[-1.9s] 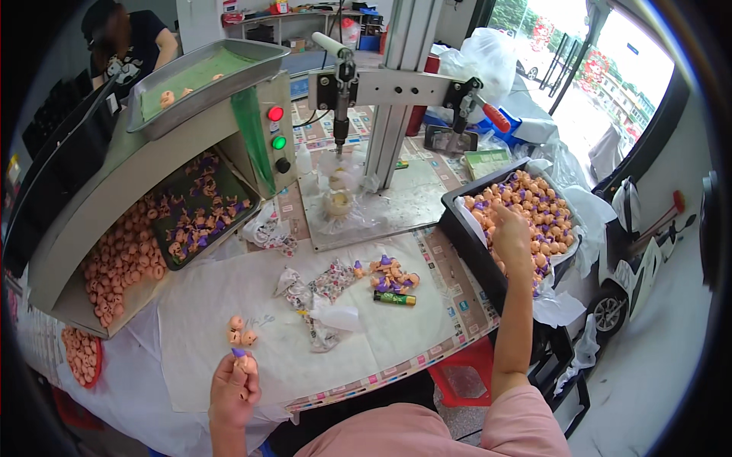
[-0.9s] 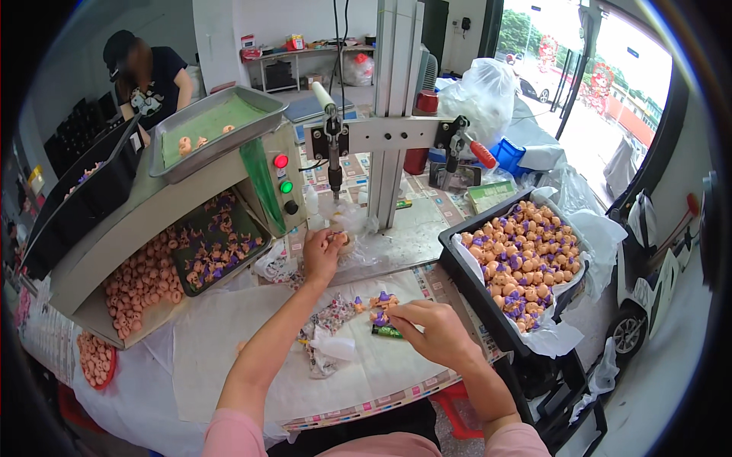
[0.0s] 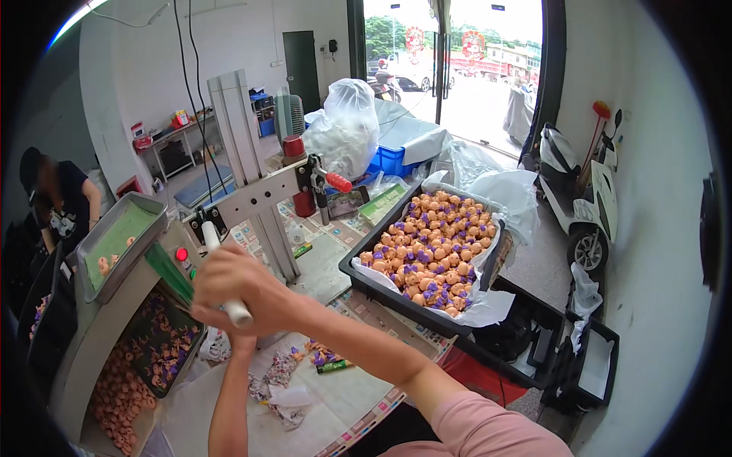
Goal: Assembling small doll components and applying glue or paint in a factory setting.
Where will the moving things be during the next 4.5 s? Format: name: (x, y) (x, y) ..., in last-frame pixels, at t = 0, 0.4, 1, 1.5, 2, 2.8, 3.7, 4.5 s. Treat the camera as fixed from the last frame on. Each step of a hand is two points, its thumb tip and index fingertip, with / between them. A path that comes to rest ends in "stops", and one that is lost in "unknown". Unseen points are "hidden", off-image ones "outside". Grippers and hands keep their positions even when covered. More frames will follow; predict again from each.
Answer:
white glue bottle with yellow nozzle: (294, 398) (294, 398) (298, 391) (328, 405) (327, 414) (326, 413) (329, 414) (286, 397)
white press lever: (225, 280) (230, 261) stops
peach doll head: hidden (232, 386) (248, 450) (258, 437) (260, 435) (261, 435) (263, 434) (255, 440)
peach doll head: hidden (236, 408) outside outside outside outside outside outside
left hand: (253, 303)/(239, 291) (221, 379)/(230, 378) (244, 449)/(247, 435) (251, 442)/(253, 426) (248, 440)/(261, 428) (250, 440)/(263, 427) (255, 440)/(261, 425) (247, 447)/(255, 433)
right hand: (208, 318)/(204, 305) (302, 379)/(292, 369) (273, 413)/(266, 397) (282, 434)/(282, 413) (279, 439)/(281, 419) (281, 434)/(280, 416) (282, 434)/(286, 416) (266, 387)/(256, 378)

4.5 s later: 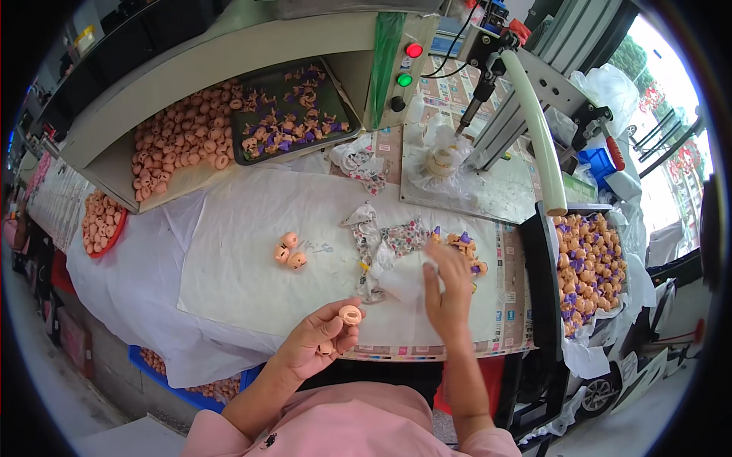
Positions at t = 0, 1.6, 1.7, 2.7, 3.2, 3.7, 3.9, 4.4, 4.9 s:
white press lever: (538, 128) (575, 21) (573, 20) (508, 20) stops
small doll with purple outfit: (443, 160) (443, 160) (443, 160) (465, 169) (399, 188) (398, 194) (489, 205) hidden hidden
peach doll head: (350, 314) (377, 330) (377, 330) (382, 310) (342, 300) (331, 300) (321, 297) (418, 205) (452, 163)
peach doll head: (325, 347) (347, 361) (349, 363) (376, 345) (330, 336) (318, 338) (313, 337) hidden hidden
purple doll body: hidden (387, 323) (388, 323) (405, 301) (354, 286) (334, 289) (324, 286) (433, 193) (453, 158)
left hand: (333, 317)/(354, 303) (365, 330)/(376, 321) (366, 332)/(377, 322) (383, 311)/(396, 301) (341, 303)/(350, 293) (331, 310)/(339, 290) (326, 306)/(333, 283) (438, 209)/(435, 208) (462, 167)/(454, 155)
right hand: (425, 269)/(428, 251) (530, 67)/(532, 37) (534, 40)/(536, 15) (469, 184)/(471, 169) (458, 213)/(453, 200) (396, 213)/(392, 201) (487, 215)/(489, 206) (589, 252)/(590, 242) (529, 277)/(530, 268)

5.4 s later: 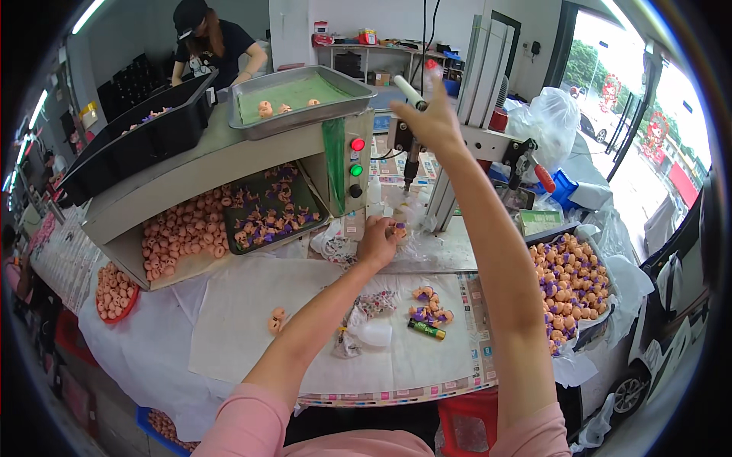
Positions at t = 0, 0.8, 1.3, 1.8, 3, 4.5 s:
white glue bottle with yellow nozzle: (372, 332) (367, 329) (386, 338) (392, 358) (388, 360) (384, 342)
peach doll head: hidden (320, 299) (305, 339) (315, 347) (321, 347) (322, 353)
left hand: (395, 237)/(389, 225) (318, 290)/(329, 282) (299, 338)/(309, 329) (311, 349)/(321, 337) (309, 346)/(325, 339) (313, 353)/(325, 343)
right hand: (396, 104)/(434, 82) (367, 341)/(370, 315) (360, 348)/(370, 332) (352, 364)/(369, 349) (354, 361)/(369, 347) (360, 344)/(371, 333)

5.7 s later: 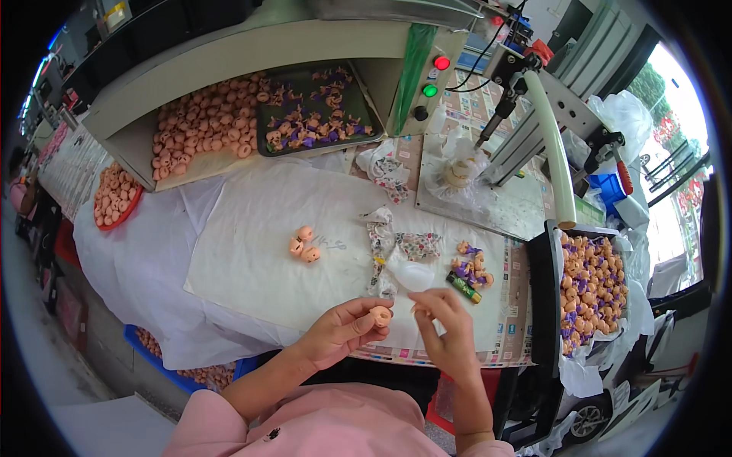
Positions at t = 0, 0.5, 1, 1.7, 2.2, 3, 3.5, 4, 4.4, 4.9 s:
white press lever: (552, 145) (552, 145) (552, 145) (580, 114) (522, 41) (522, 41) (522, 41) (522, 41) (593, 84) (553, 143)
peach doll head: (381, 316) (384, 321) (383, 331) (373, 319) (350, 310) (373, 262) (462, 177) (462, 179) (458, 179) (461, 170)
purple doll body: (419, 308) (402, 324) (397, 333) (392, 311) (368, 300) (403, 252) (474, 172) (479, 173) hidden hidden
left hand: (370, 317)/(389, 304) (375, 322)/(389, 311) (379, 328)/(389, 322) (370, 312)/(384, 311) (352, 311)/(364, 304) (401, 265)/(405, 257) (476, 181)/(470, 172) (477, 186)/(476, 172) (474, 187)/(469, 171) (397, 204)/(410, 182)
right hand: (425, 307)/(425, 294) (399, 330)/(401, 315) (399, 335)/(402, 325) (545, 131)/(555, 98) (504, 179)/(500, 172) (600, 279)/(602, 269) (550, 292)/(550, 282) (583, 138)/(602, 118) (603, 59)/(606, 47) (483, 279)/(496, 251)

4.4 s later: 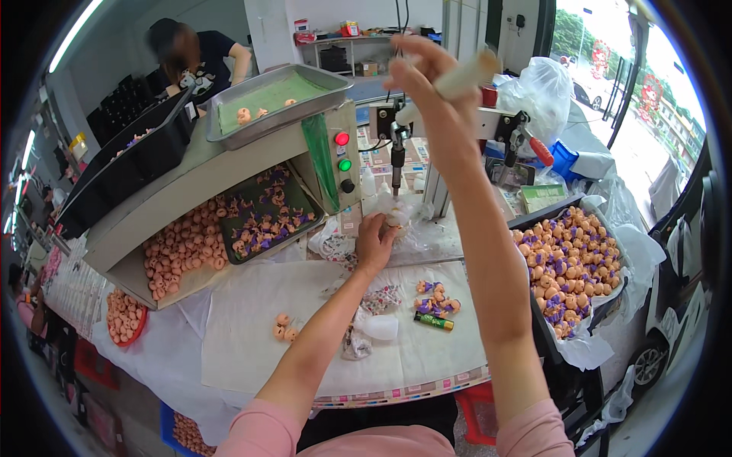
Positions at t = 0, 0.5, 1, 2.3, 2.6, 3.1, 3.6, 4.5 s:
white glue bottle with yellow nozzle: (377, 327) (377, 327) (374, 323) (385, 357) (377, 355) (375, 354) (381, 361) (380, 361)
white press lever: (448, 86) (424, 169) stops
bunch of three peach doll heads: (285, 329) (285, 329) (279, 329) (319, 358) stops
left hand: (396, 231)/(387, 218) (322, 274)/(326, 254) (284, 331)/(283, 316) (299, 342)/(311, 331) (301, 345)/(310, 333) (300, 345)/(308, 335) (305, 352)/(302, 337) (307, 354)/(302, 338)
right hand: (384, 88)/(398, 64) (398, 310)/(395, 285) (360, 337)/(361, 315) (337, 366)/(353, 347) (327, 364)/(344, 344) (327, 362)/(342, 343) (334, 365)/(346, 348) (335, 366)/(351, 348)

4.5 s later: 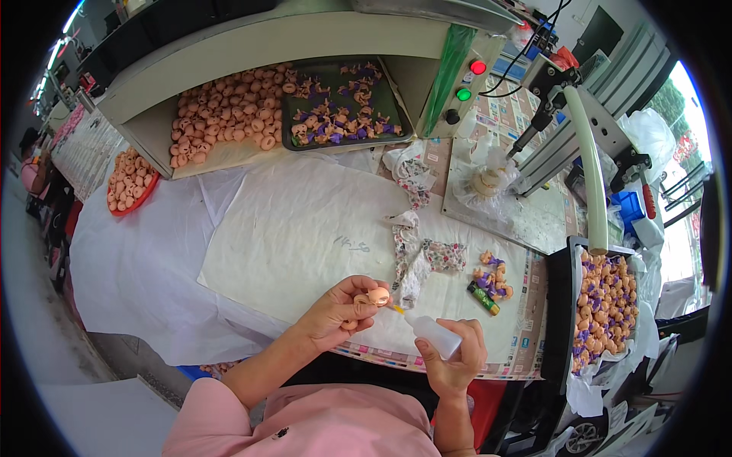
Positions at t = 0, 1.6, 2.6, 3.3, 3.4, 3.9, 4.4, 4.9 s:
white glue bottle with yellow nozzle: (435, 335) (425, 300) stops
peach doll head: (487, 179) (487, 179) (487, 179) (487, 179) (489, 184) (590, 268) hidden hidden
bunch of three peach doll heads: (363, 307) (386, 319) (391, 327) (353, 317) (354, 315) (372, 314) (464, 277) (506, 188)
purple doll body: hidden hidden hidden (510, 180) (509, 180) (615, 270) hidden hidden
purple doll body: hidden (504, 265) (428, 324) (371, 289) (371, 288) (375, 284) (471, 245) hidden
left hand: (373, 308)/(374, 285) (386, 304)/(400, 292) (404, 327)/(409, 316) (359, 302)/(365, 291) (364, 302)/(372, 290) (371, 299)/(381, 286) (471, 257)/(470, 259) (516, 189)/(509, 182)
right hand: (414, 339)/(442, 324) (502, 266)/(504, 258) (432, 322)/(435, 306) (515, 208)/(515, 197) (511, 208)/(510, 195) (597, 274)/(599, 265) (599, 325)/(601, 319) (537, 340)/(540, 331)

